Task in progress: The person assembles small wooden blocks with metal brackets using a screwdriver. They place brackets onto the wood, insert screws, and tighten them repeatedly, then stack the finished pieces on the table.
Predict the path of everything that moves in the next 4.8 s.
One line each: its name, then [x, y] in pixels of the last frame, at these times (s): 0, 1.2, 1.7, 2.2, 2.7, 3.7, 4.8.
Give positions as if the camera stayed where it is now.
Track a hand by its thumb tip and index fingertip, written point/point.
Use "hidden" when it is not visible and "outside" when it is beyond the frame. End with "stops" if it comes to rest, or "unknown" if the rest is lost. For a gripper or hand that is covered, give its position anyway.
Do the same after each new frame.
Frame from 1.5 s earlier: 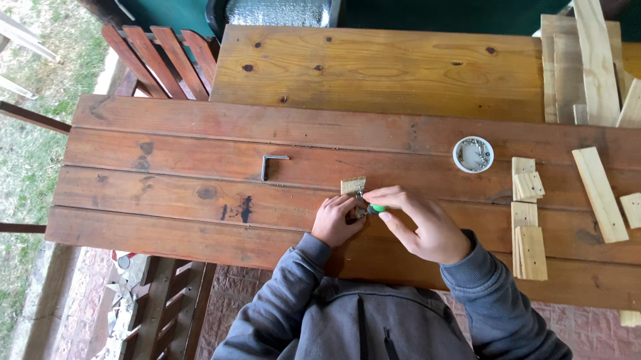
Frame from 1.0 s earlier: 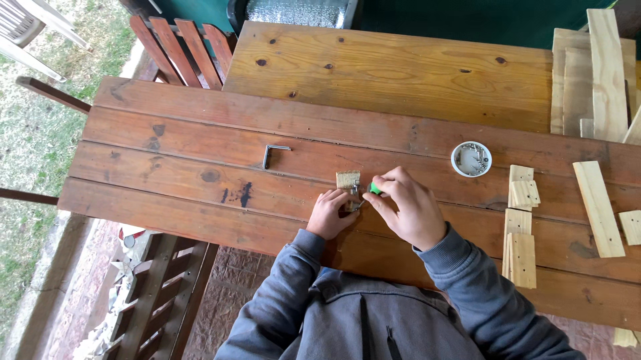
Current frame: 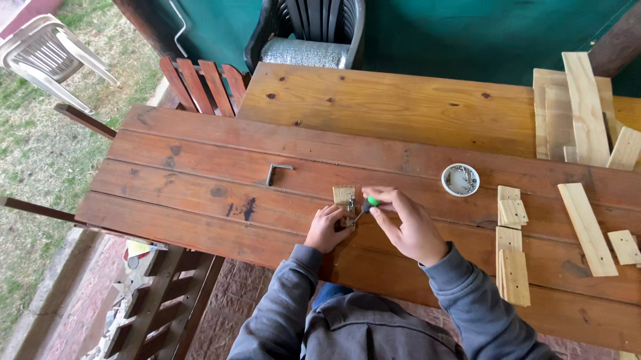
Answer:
screwdriver with black and green handle: [365, 208] [367, 203] [434, 219] [426, 241] [464, 218] stops
L-shaped assembly of two wooden blocks and a bracket: [346, 202] [345, 205] [348, 202] [341, 205] [342, 212] [368, 201] [362, 172]
left hand: [355, 229]/[354, 216] [352, 230]/[351, 219] [354, 226]/[350, 222] [344, 230]/[342, 225] [343, 237]/[342, 231] [339, 223]/[341, 215] [355, 183]/[355, 174]
right hand: [371, 210]/[370, 194] [367, 197]/[373, 179] [431, 234]/[447, 233] [418, 259]/[430, 252] [368, 233]/[364, 222] [375, 218]/[377, 209] [392, 218]/[386, 217]

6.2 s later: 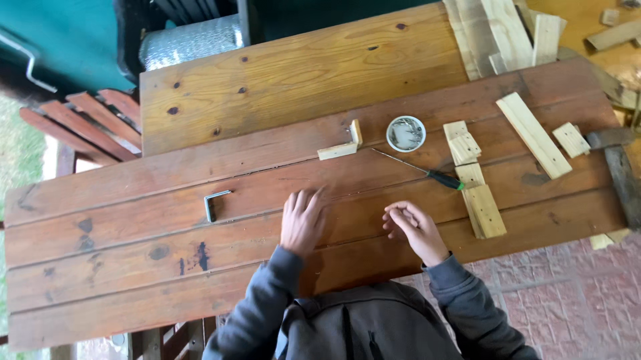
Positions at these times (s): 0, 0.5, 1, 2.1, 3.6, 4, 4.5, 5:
small rectangular wooden block with holes: [487, 211] [483, 204] [459, 195] [321, 225] [331, 224] stops
left hand: [325, 209]/[326, 191] [309, 243]/[308, 222] [309, 241]/[308, 221] [216, 199]/[217, 195] [313, 211]/[304, 207] [313, 210]/[309, 204] [321, 210]/[318, 205] [317, 211]/[313, 204]
right hand: [393, 211]/[386, 210] [478, 206]/[487, 201] [457, 212]/[472, 196] [332, 234]/[329, 220] [336, 251]/[328, 234] [332, 253]/[324, 235] stops

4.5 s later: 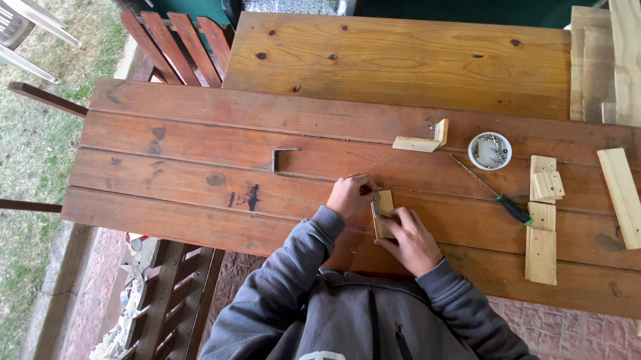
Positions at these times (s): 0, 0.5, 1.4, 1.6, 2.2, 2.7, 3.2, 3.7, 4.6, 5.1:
small metal screw: hidden hidden hidden hidden hidden hidden [417, 195] [377, 196] stops
left hand: [375, 194]/[374, 188] [372, 194]/[369, 185] [373, 192]/[373, 187] [373, 193]/[373, 187] [355, 195]/[356, 193] [355, 196]/[359, 193] [357, 196]/[353, 197] [357, 196]/[357, 194] [368, 199]/[367, 192] [371, 201]/[367, 195]
right hand: [376, 241]/[376, 219] [375, 241]/[378, 218] [378, 239]/[378, 217] [377, 238]/[378, 217] [488, 166]/[486, 162] [495, 158]/[494, 165] [425, 191]/[426, 187] [385, 201]/[382, 197] [374, 198]/[376, 193] [376, 203]/[377, 195]

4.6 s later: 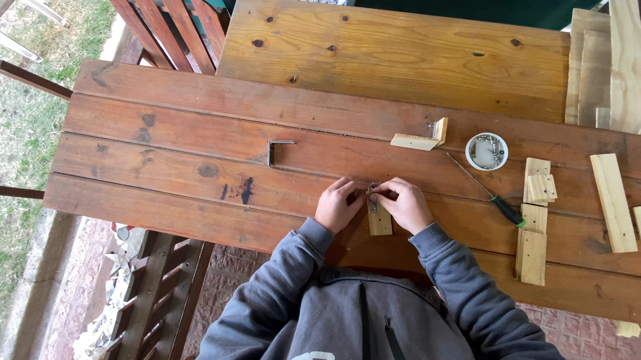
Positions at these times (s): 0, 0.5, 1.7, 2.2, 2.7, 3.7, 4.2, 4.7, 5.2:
screwdriver with black and green handle: [489, 194] [489, 194] [475, 210] [464, 202] [396, 192] [380, 191] [388, 188] stops
right hand: [372, 196]/[373, 190] [373, 201]/[375, 193] [478, 230]/[490, 216] [468, 199]/[496, 175] [406, 196]/[417, 171] [389, 186]/[382, 170] [392, 186]/[396, 169] [397, 188]/[404, 169] [391, 189]/[394, 173]

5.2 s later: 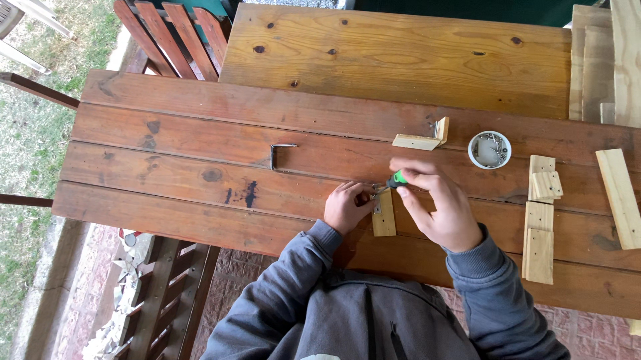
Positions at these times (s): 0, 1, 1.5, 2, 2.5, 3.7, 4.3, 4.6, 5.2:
screwdriver with black and green handle: [389, 185] [387, 184] [387, 149] [381, 165] [402, 172] [401, 127] [484, 178] [502, 184] [464, 200]
right hand: [393, 187]/[397, 171] [399, 182]/[388, 161] [391, 181]/[385, 163] [390, 178]/[391, 158] [410, 167]/[412, 146] [402, 169]/[403, 151] [486, 188]/[501, 174] [489, 213]/[506, 205] [457, 228]/[462, 211]

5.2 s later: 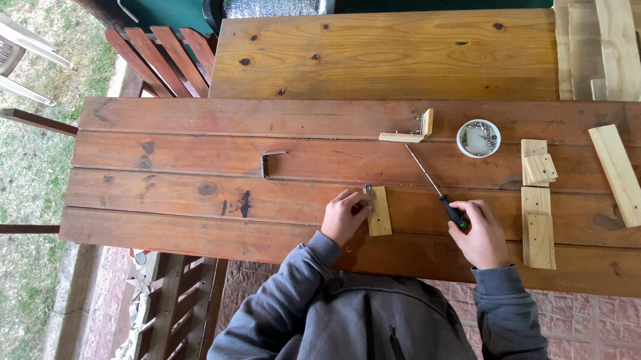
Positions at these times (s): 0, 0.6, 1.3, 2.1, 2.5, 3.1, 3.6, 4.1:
screwdriver with black and green handle: [441, 195] [439, 174] [439, 174] [439, 174] [439, 174] [449, 176] [435, 198] [358, 205]
small metal screw: hidden hidden [450, 145] [369, 206] stops
right hand: [452, 222]/[454, 204] [496, 145]/[494, 145] [454, 149]/[456, 144] [375, 210]/[372, 208] [377, 209]/[377, 209] [451, 183]/[460, 168] [471, 212]/[465, 192] [410, 199]/[429, 175]

